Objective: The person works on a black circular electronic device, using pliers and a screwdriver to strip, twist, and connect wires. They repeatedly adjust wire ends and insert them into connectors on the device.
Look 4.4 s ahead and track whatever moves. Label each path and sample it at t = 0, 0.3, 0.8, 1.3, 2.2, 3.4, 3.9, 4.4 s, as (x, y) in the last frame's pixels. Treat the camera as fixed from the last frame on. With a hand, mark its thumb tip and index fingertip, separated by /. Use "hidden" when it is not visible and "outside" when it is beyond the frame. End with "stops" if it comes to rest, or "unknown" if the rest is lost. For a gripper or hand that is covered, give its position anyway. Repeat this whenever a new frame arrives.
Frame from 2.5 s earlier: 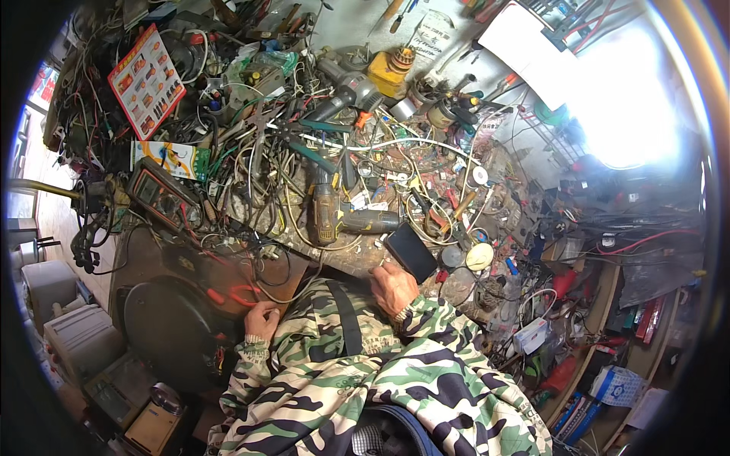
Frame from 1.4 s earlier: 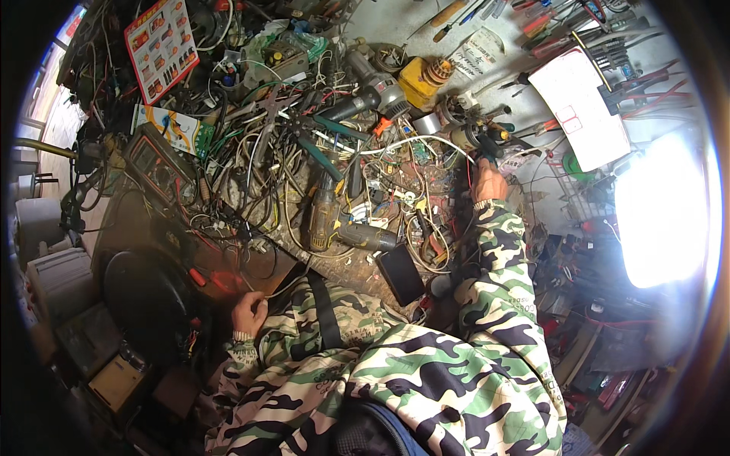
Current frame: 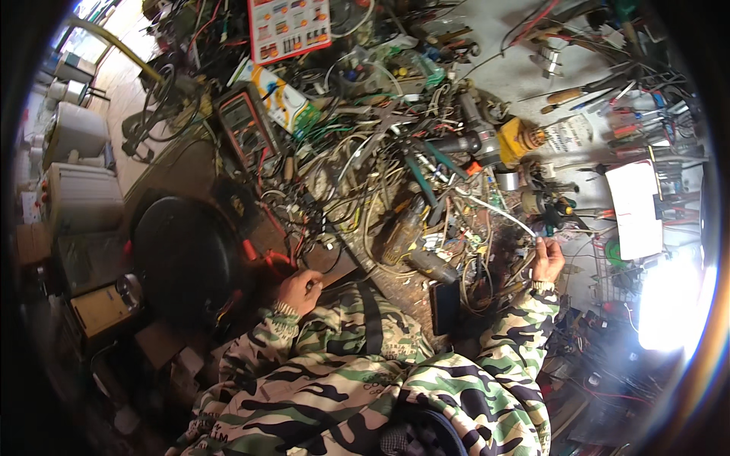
black smartphone: (445, 308) (445, 308) (445, 308) (445, 308) (442, 294) (502, 260) (498, 271) (498, 271)
long white insulating sleeve: (496, 211) (488, 222) (404, 258) (410, 242) (384, 222) (392, 245) (380, 269) (375, 260)
metal wire stripper with pale grey handles: (386, 123) (386, 123) (386, 123) (386, 123) (386, 123) (386, 123) (386, 123) (413, 104)
left hand: (320, 284)/(318, 275) (330, 286)/(328, 278) (397, 290)/(401, 292) (374, 316)/(378, 310) (316, 273)/(321, 270) (326, 294)/(331, 288) (338, 305)/(338, 301) (335, 291)/(337, 288)
right hand: (539, 239)/(538, 243) (527, 278)/(525, 280) (378, 322)/(386, 309) (331, 311)/(334, 292) (429, 314)/(462, 298) (490, 270)/(518, 263) (387, 162)/(387, 165) (405, 129)/(400, 134)

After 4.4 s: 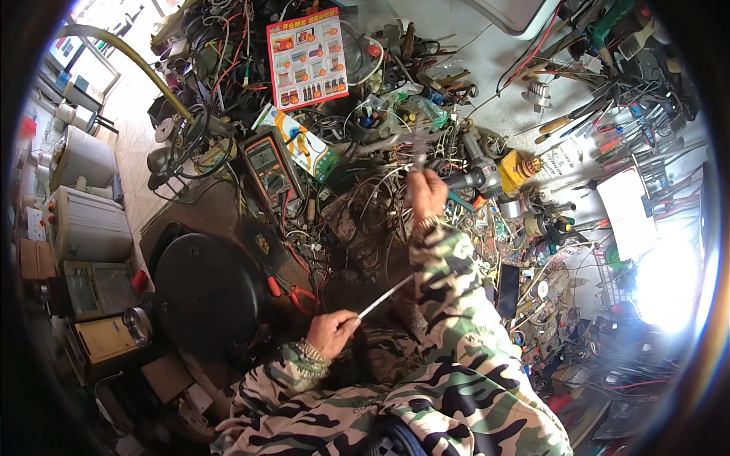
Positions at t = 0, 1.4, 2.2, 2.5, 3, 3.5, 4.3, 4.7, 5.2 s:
long white insulating sleeve: (394, 290) (408, 263) (410, 267) (407, 269) (410, 262) (442, 259) (467, 253) stops
metal wire stripper with pale grey handles: (417, 146) (383, 299) (382, 300) (383, 302) (394, 297) (409, 258) (406, 214) stops
short white sleeve piece: hidden hidden hidden hidden hidden (364, 325) (304, 348) (334, 348) (346, 338)
left hand: (358, 322)/(358, 319) (361, 281)/(367, 275) (357, 288)/(361, 283) (356, 289)/(361, 284) (363, 284)/(369, 281) (364, 326)/(372, 326) (304, 340)/(313, 336) (338, 338)/(346, 336) (350, 334)/(352, 327)
right hand: (413, 169)/(409, 174) (377, 349)/(368, 321) (382, 340)/(372, 300) (383, 341)/(371, 302) (389, 328)/(380, 311) (405, 277)/(415, 255) (353, 355)/(353, 342) (440, 321)/(444, 318) (472, 263)/(484, 250)

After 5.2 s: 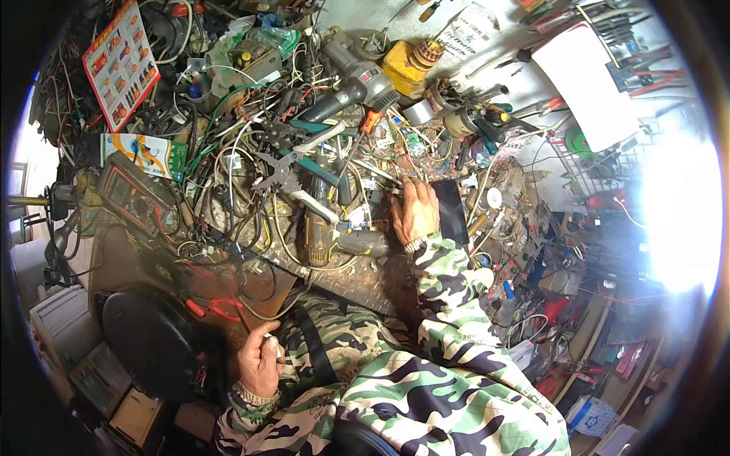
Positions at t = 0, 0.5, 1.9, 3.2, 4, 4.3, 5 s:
short white sleeve piece: (273, 342) (292, 333) (299, 329) (242, 373) (218, 400) (210, 402) (208, 398)
left hand: (273, 338)/(277, 325) (296, 332)/(299, 320) (303, 331)/(299, 318) (245, 379)/(244, 373) (223, 407)/(219, 398) (217, 410)/(213, 401) (213, 405)/(208, 400)
right hand: (397, 197)/(407, 176) (395, 192)/(392, 182) (401, 170)/(401, 158) (265, 346)/(268, 342) (224, 399)/(223, 396) (212, 402)/(209, 399) (212, 399)/(209, 394)

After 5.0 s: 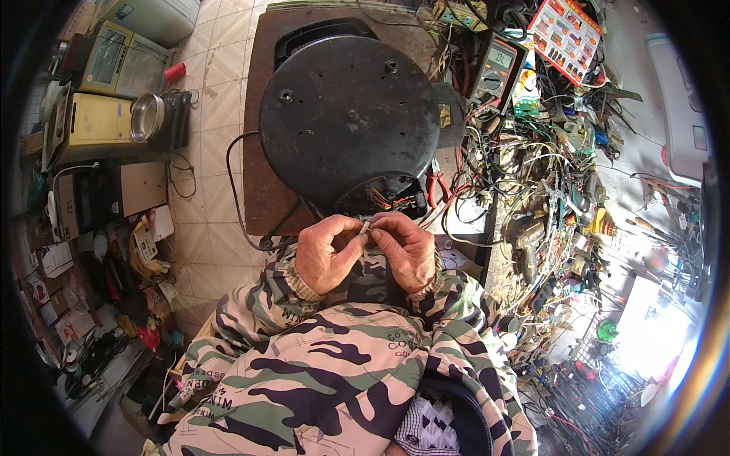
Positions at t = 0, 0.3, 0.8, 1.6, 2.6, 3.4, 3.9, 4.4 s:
short white sleeve piece: (365, 227) (364, 227) (362, 229) (356, 229) (350, 251) (351, 249) (356, 248) (348, 248)
left hand: (362, 238)/(360, 228) (362, 236)/(358, 228) (360, 237)/(356, 232) (354, 236)/(353, 224) (344, 260)/(344, 249) (341, 259)/(345, 247) (342, 259)/(350, 246) (339, 249)/(343, 241)
right hand: (375, 234)/(374, 226) (373, 233)/(372, 225) (368, 238)/(370, 228) (364, 235)/(367, 226) (352, 262)/(356, 252) (351, 260)/(355, 251) (355, 254)/(352, 254) (351, 254)/(352, 250)

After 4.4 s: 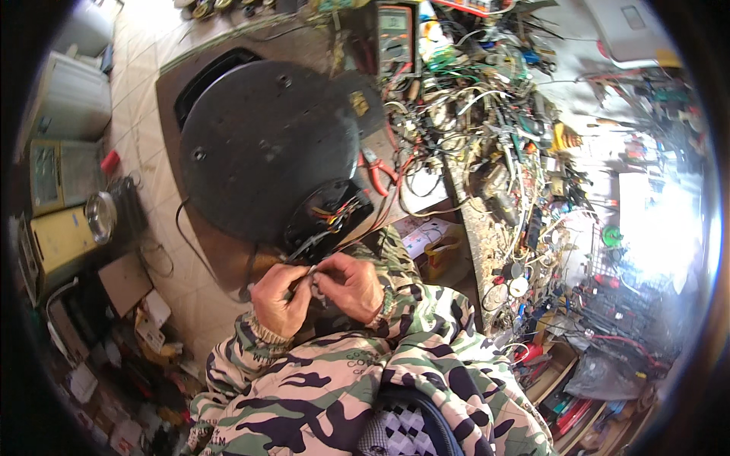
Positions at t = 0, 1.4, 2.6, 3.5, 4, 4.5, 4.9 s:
short white sleeve piece: (311, 271) (437, 193) (432, 214) (433, 217) (401, 211) (452, 232) (446, 233)
thin metal pick tool: hidden hidden hidden hidden (477, 235) (480, 261) (485, 255)
left hand: (303, 276)/(303, 267) (440, 195)/(431, 195) (434, 217)/(427, 216) (432, 224)/(424, 220) (401, 215)/(398, 215) (451, 234)/(445, 234) (445, 234)/(439, 236)
right hand: (317, 276)/(318, 271) (472, 189)/(468, 191) (469, 217)/(465, 218) (515, 173)/(511, 171) (492, 246)/(489, 257) (488, 285)/(490, 278) (489, 270)/(491, 262)

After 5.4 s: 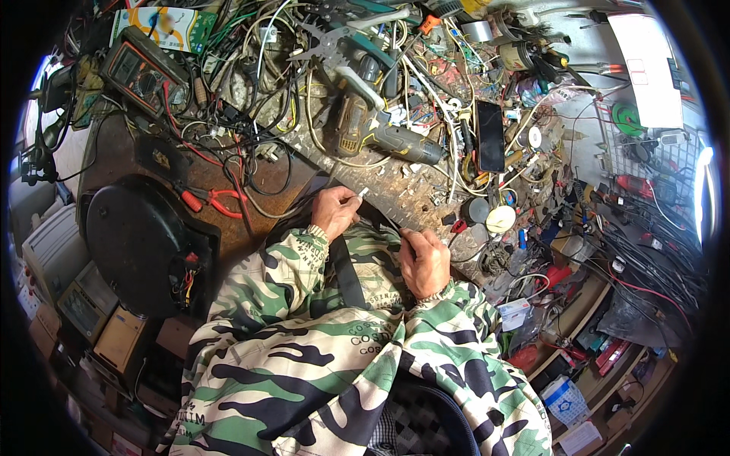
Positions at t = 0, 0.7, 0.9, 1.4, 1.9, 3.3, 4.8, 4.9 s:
thin metal pick tool: (392, 225) (393, 225) (392, 223) (388, 221) (389, 220) (374, 217) (381, 211) (379, 209)
right hand: (405, 242)/(403, 230) (405, 241)/(404, 229) (404, 243)/(401, 231) (404, 244)/(400, 230) (403, 244)/(399, 228) (385, 245)/(386, 227) (392, 237)/(396, 230) (392, 235)/(396, 227)

